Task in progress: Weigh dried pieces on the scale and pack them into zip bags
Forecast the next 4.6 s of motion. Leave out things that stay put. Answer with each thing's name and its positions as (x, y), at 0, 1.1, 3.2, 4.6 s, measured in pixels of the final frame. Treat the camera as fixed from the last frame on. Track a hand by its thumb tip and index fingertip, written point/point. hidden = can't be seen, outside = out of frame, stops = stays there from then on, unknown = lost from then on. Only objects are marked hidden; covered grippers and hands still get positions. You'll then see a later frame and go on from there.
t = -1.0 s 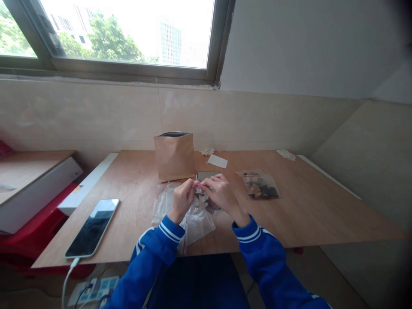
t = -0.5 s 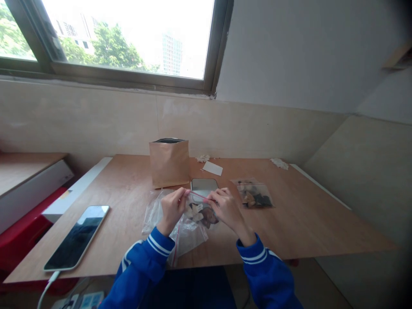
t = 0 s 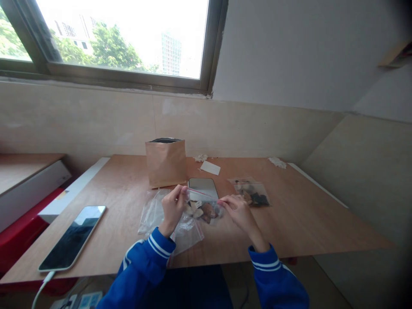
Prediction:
clear zip bag filled with dried pieces: (203, 209) (257, 208) stops
brown paper pouch with red label: (167, 163) (167, 165) (177, 187) (175, 184)
left hand: (185, 188)/(185, 199) (153, 148)/(152, 148) (174, 198)/(179, 192) (164, 186)/(167, 181)
right hand: (219, 201)/(219, 206) (256, 197)/(259, 193) unknown

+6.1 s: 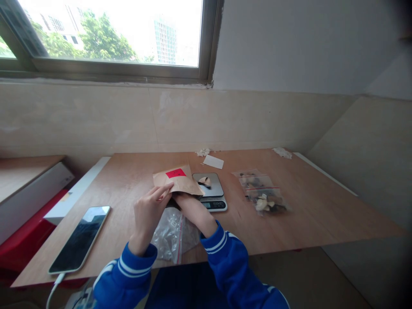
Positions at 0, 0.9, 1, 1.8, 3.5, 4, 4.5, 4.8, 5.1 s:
dark curled dried slices: hidden (224, 180) (221, 180) (218, 176) (213, 179) stops
tan dried slice with dark rim: hidden hidden hidden hidden hidden hidden hidden (193, 195) (219, 190)
left hand: (169, 193)/(171, 185) (169, 180)/(170, 174) (169, 180)/(171, 175) (167, 181)/(170, 175) (170, 187)/(172, 180) (169, 196)/(173, 188) (167, 192)/(170, 184) (164, 187)/(167, 180) (164, 185)/(166, 179)
right hand: (177, 198)/(167, 192) (223, 183)/(219, 177) (220, 179)/(216, 174) (219, 172)/(218, 170) (183, 202)/(174, 198) unknown

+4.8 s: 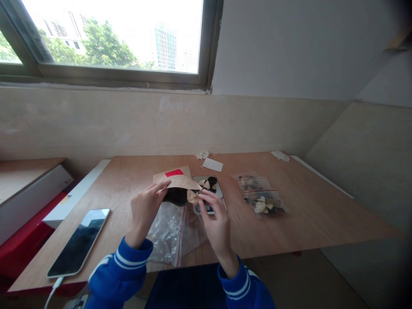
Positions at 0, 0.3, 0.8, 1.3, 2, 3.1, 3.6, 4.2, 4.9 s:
brown paper pouch with red label: (176, 184) (176, 183) (176, 183) (175, 184) (176, 183) (171, 159) stops
empty clear zip bag: (165, 234) (165, 234) (165, 234) (165, 234) (165, 234) (165, 234) (167, 219) (172, 201) (167, 216)
tan dried slice with dark rim: (192, 197) (218, 193) (214, 188) stops
left hand: (164, 189)/(167, 182) (164, 187)/(166, 181) (165, 188)/(167, 181) (165, 197)/(168, 189) (164, 191)/(167, 184) (154, 163)/(146, 153) (175, 227)/(172, 230) (185, 198)/(183, 204) (174, 190)/(169, 195)
right hand: (203, 202)/(199, 197) (224, 194)/(227, 193) (216, 192)/(211, 189) unknown

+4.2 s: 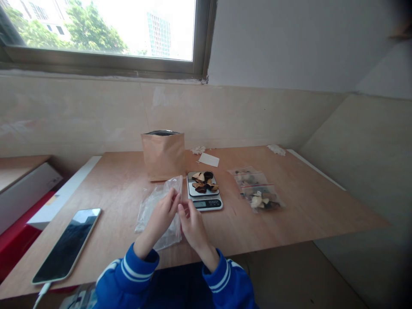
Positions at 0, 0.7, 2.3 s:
brown paper pouch with red label: (164, 156) (164, 156) (165, 179)
empty clear zip bag: (165, 203) (161, 217) (164, 223)
left hand: (180, 196)/(178, 202) (169, 187)/(164, 193) (155, 180)/(149, 175)
right hand: (180, 205)/(177, 206) (187, 212)/(186, 207) (203, 190)/(200, 190)

